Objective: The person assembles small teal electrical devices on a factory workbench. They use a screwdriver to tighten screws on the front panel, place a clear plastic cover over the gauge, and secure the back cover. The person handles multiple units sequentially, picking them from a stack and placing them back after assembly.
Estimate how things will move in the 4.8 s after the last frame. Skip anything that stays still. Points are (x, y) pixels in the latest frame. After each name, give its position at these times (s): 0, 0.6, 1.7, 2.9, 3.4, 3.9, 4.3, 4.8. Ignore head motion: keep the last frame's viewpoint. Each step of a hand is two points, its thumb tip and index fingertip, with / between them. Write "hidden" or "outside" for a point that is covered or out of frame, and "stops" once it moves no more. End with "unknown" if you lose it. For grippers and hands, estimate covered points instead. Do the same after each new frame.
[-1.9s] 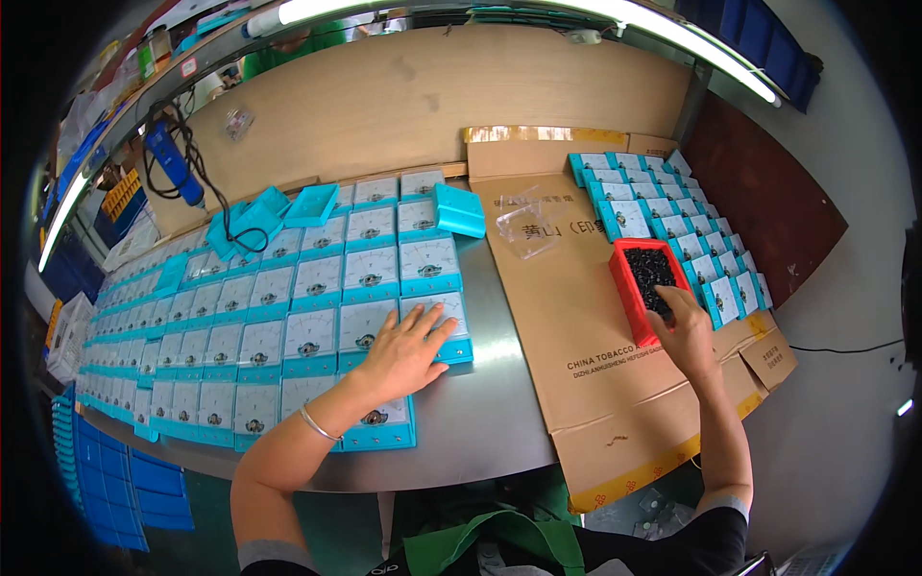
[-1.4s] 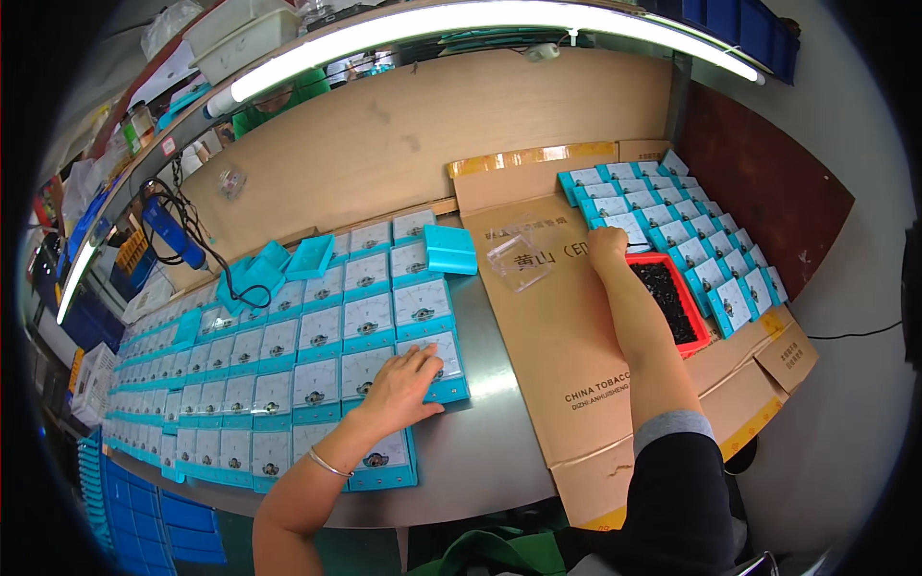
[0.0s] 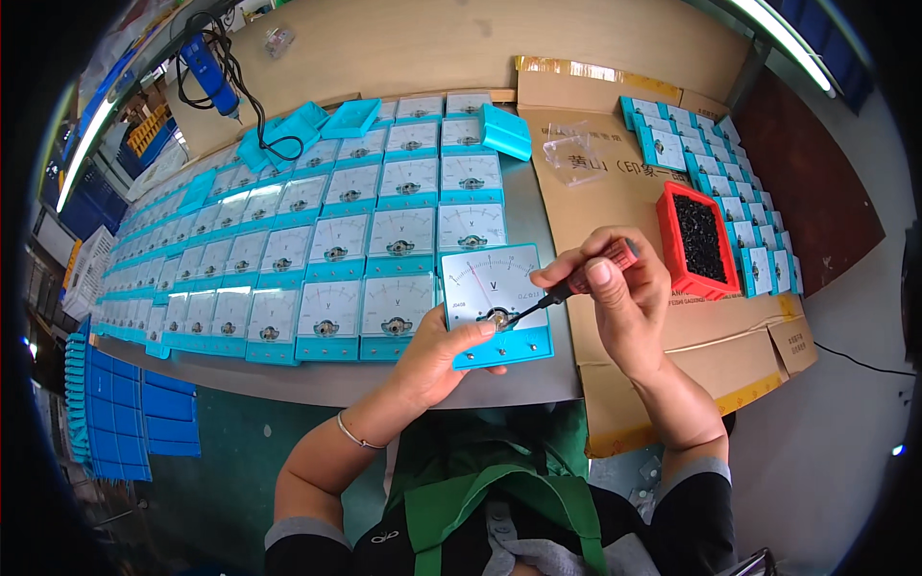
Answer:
teal voltmeter panel: (496, 305) (523, 333) (535, 369) stops
red-handled screwdriver: (573, 284) (556, 290) hidden hidden (639, 335) (625, 344) (627, 330) (629, 311)
clear plastic gauge cover: (576, 160) (576, 160) (604, 265) (620, 310) stops
left hand: (490, 324)/(499, 303) (514, 353)/(522, 331) (527, 401)/(535, 377) (524, 401)/(530, 378) (525, 404)/(529, 382) (526, 410)/(532, 384) (521, 414)/(529, 387) (521, 405)/(527, 383)
right hand: (598, 262)/(584, 251) (565, 247)/(550, 251) (629, 288)/(640, 285) (701, 247)/(701, 242) (625, 339)/(625, 331) (617, 342)/(627, 340) (616, 341)/(622, 332) (612, 328)/(619, 302)

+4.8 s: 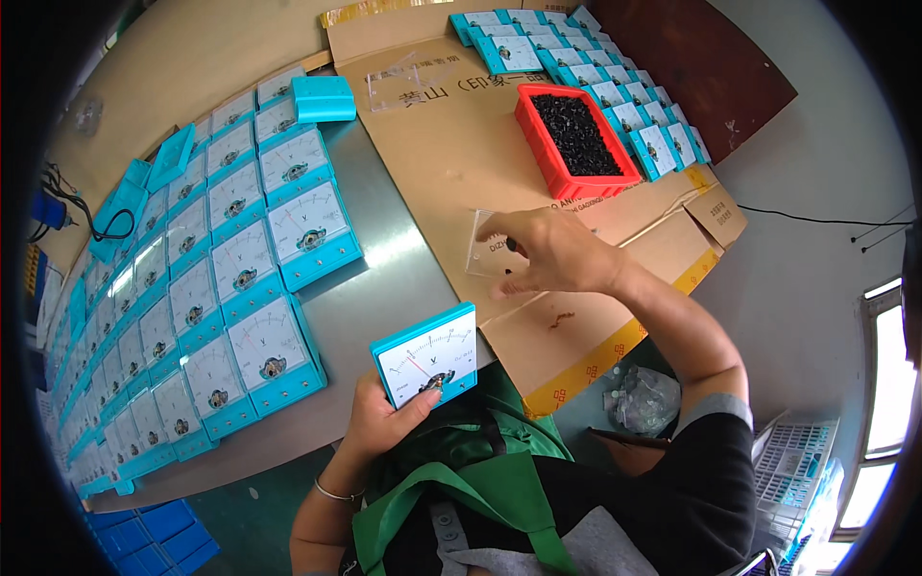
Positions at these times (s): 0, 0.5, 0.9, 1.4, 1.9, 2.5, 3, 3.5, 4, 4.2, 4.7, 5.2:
teal voltmeter panel: (428, 360) (420, 355) (418, 362) (404, 349) (397, 355) (424, 354) (411, 364) (414, 363) (431, 372) (431, 372) (390, 345) (357, 296)
red-handled screwdriver: (513, 245) (549, 235) (549, 247) (522, 228) (555, 260) (480, 330) (533, 317) hidden hidden hidden (513, 331) (420, 239)
clear plastic gauge cover: (503, 245) (503, 245) (503, 245) (503, 245) (504, 240) (413, 335) (408, 349) (411, 347) (427, 357) (428, 356) (383, 332) (331, 290)
left hand: (434, 394)/(430, 366) (428, 387)/(425, 360) (427, 391)/(422, 361) (414, 378)/(404, 342) (397, 381)/(399, 345) (353, 350)/(409, 334) (415, 399)/(408, 349) (393, 405)/(409, 351) (408, 413)/(422, 361) (410, 411)/(425, 362) (385, 385)/(391, 336) (360, 315)/(319, 245)
right hand: (500, 271)/(498, 238) (543, 191)/(529, 186) (544, 207)/(533, 208) (505, 201)/(491, 204) (522, 288)/(514, 233) (457, 375)/(430, 320) (478, 338)/(464, 313) (441, 376)/(432, 374) (449, 391)/(439, 382) (452, 392)/(439, 382) (458, 351)/(446, 349) (371, 251)/(385, 243)

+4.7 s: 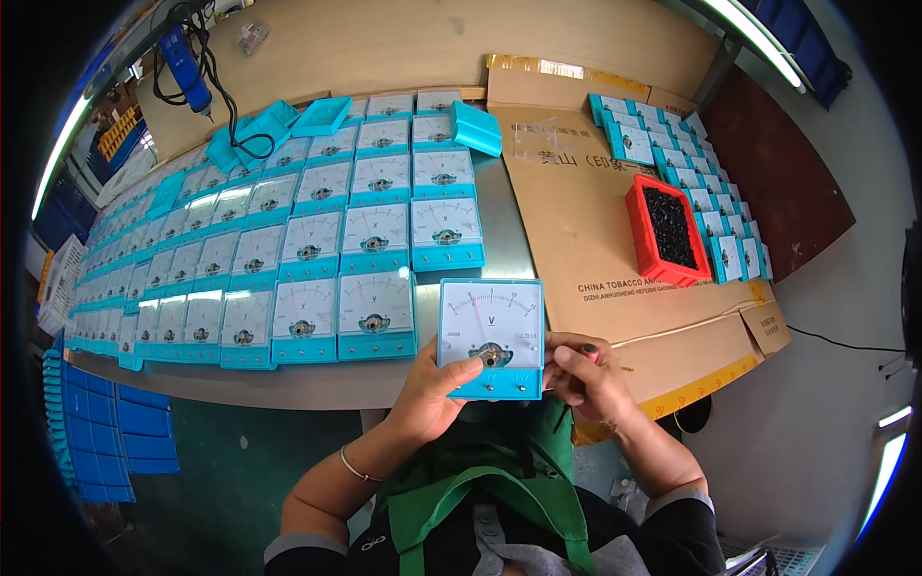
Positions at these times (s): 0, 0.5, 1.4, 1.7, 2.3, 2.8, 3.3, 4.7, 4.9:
teal voltmeter panel: (491, 338) (481, 295) (482, 308) (482, 331) (483, 333) (484, 321) (497, 343) (459, 306) (459, 306)
red-handled screwdriver: (589, 360) (545, 266) hidden hidden (531, 335) (549, 338) (554, 301) (523, 190) (489, 197)
clear plastic gauge cover: (491, 325) (459, 281) (460, 299) (459, 317) (465, 331) (480, 329) (496, 331) (458, 294) (458, 294)
teal back cover: (477, 127) (477, 127) (526, 249) (530, 308) (496, 312) (488, 297) hidden hidden hidden
red bin of black parts: (668, 230) (668, 230) (668, 230) (668, 230) (668, 230) (668, 230) (668, 230) (430, 162) (397, 177)
left hand: (483, 364)/(494, 332) (483, 303)/(453, 243) (483, 319)/(467, 250) (484, 338)/(471, 263) (504, 367)/(459, 270) (510, 359)/(433, 291) (502, 353)/(481, 285) (517, 425)/(538, 395) (534, 415)/(547, 365)
right hand: (542, 362)/(531, 360) (506, 260)/(513, 260) (555, 257)/(525, 243) (558, 338)/(530, 290) (511, 379)/(500, 288) (508, 361)/(531, 301) (522, 318)/(523, 313) (463, 221)/(459, 216) (422, 231)/(419, 224)

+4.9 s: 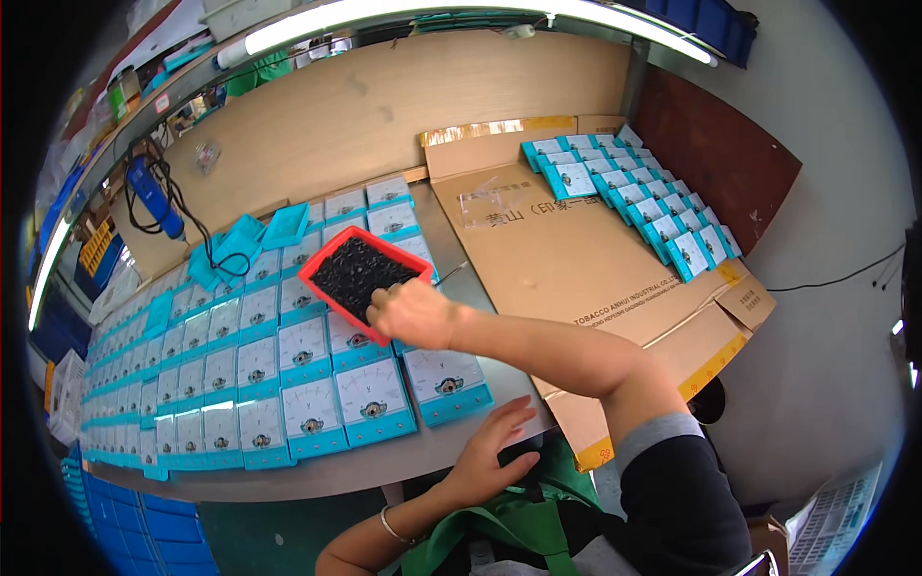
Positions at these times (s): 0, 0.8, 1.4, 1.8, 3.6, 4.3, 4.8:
red-handled screwdriver: (448, 275) hidden hidden hidden hidden hidden (626, 567)
red bin of black parts: (363, 279) (325, 277) stops
flattened cardboard box: (588, 274) (611, 288) (629, 275) (609, 278) (736, 558) (775, 522) (786, 531)
left hand: (535, 456)/(535, 410) (546, 322)/(555, 327) (568, 244)/(571, 244) (451, 246)/(481, 231) (337, 345)/(389, 311) (528, 237)/(559, 198) (849, 476)/(882, 402)
right hand: (398, 320)/(393, 314) (752, 335)/(747, 341) (750, 314)/(736, 308) (740, 331)/(727, 326) (758, 573)/(759, 550) outside/(696, 573) (671, 553)/(668, 549)

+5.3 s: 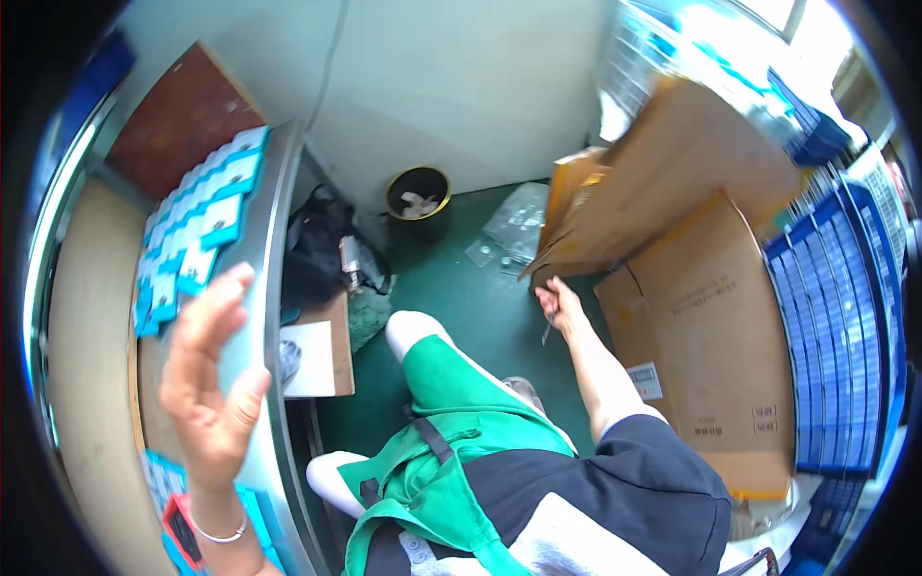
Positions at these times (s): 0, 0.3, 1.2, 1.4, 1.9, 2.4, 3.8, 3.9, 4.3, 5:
red-handled screwdriver: (549, 325) (497, 304) (279, 212) (268, 209) hidden hidden hidden hidden hidden (262, 293)
red bin of black parts: (183, 530) (183, 530) (183, 530) (183, 530) (183, 530) (183, 530) (252, 175) (256, 160) (248, 166) (248, 166)
flattened cardboard box: (655, 187) (615, 215) (615, 215) (615, 215) (615, 215) hidden hidden hidden hidden hidden
teal voltmeter panel: hidden hidden (237, 182) (237, 182) (256, 197) (255, 201) (222, 200) stops
left hand: (263, 376)/(237, 292) (312, 478)/(296, 451) (325, 526)/(316, 511) (336, 528)/(330, 510) (321, 533)/(310, 526) (255, 573)/outside (252, 216)/(244, 220) (249, 218)/(232, 217) (396, 360)/(391, 370) (453, 443)/(454, 450)
right hand: (556, 275)/(543, 283) (478, 320)/(473, 317) (243, 248)/(225, 214) (238, 251)/(222, 223) (272, 206)/(257, 165) (267, 206)/(247, 172) (291, 157)/(292, 158) (305, 146)/(302, 145) (295, 149)/(301, 154) (266, 303)/(268, 311)

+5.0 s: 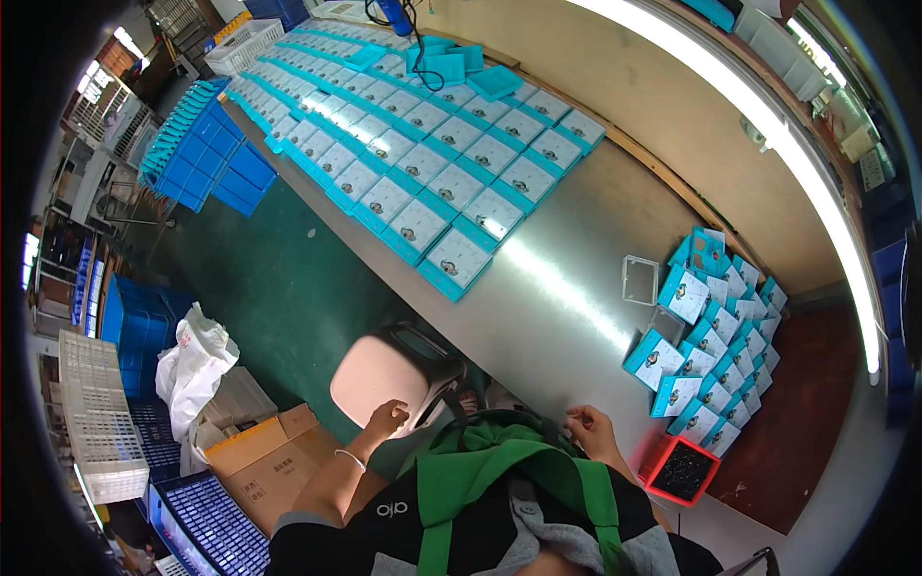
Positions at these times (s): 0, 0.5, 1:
red-handled screwdriver: (579, 425) (595, 365) (571, 293)
left hand: (407, 418)/(406, 408) (384, 377)/(386, 368) (342, 190)/(345, 184)
right hand: (568, 424)/(567, 416) (583, 364)/(581, 354) (557, 289)/(561, 279)

